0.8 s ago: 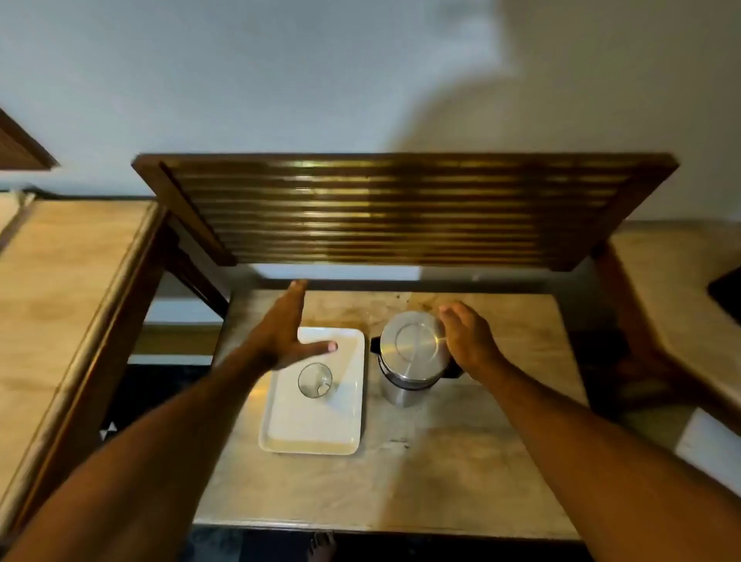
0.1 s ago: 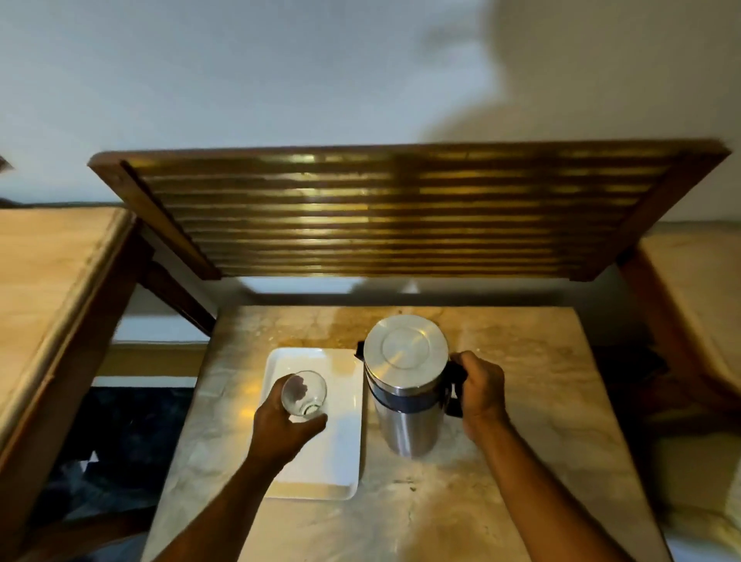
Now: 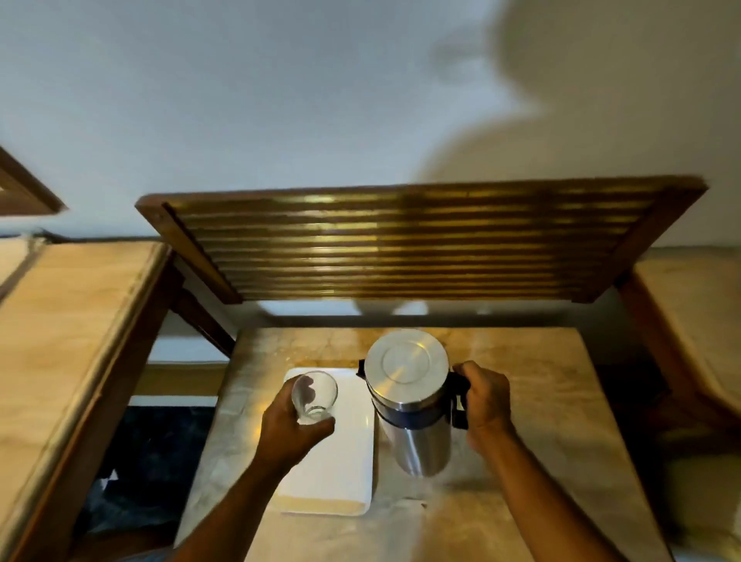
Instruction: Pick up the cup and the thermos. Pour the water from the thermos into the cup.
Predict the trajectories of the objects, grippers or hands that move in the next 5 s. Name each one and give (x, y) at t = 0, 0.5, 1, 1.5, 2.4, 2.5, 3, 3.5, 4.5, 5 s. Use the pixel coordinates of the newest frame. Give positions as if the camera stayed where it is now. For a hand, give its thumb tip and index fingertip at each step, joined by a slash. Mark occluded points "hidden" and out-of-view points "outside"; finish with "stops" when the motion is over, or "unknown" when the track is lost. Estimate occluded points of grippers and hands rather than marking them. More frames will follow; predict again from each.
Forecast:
clear drinking glass: (314, 397) (137, 129) hidden hidden hidden hidden hidden hidden hidden hidden
left hand: (334, 426)/(315, 386) (276, 224)/(246, 129) unknown
right hand: (454, 369)/(445, 380) outside unknown

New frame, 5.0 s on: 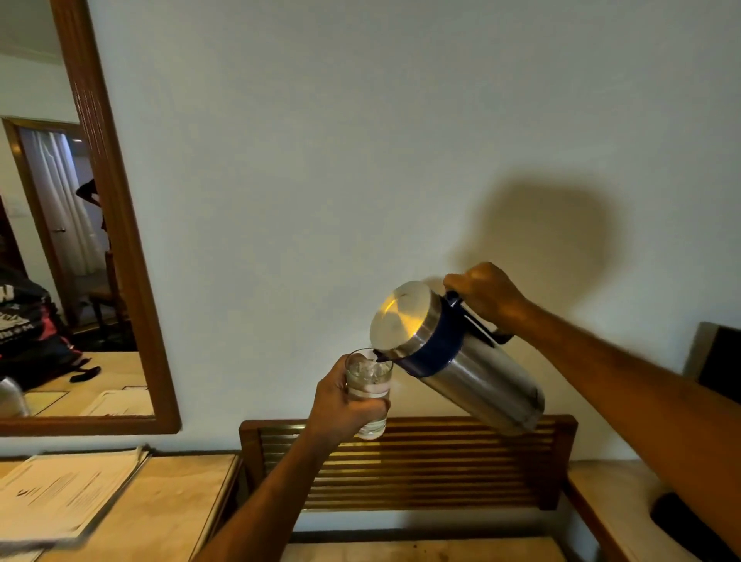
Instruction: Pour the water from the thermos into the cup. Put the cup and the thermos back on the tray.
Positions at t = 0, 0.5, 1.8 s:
clear drinking glass: (368, 392) (379, 449) outside
steel thermos with dark blue band and handle: (456, 358) (442, 453) outside
left hand: (389, 408)/(377, 366) (397, 473)/(387, 423) outside
right hand: (447, 281)/(455, 307) (480, 404)/(470, 421) outside

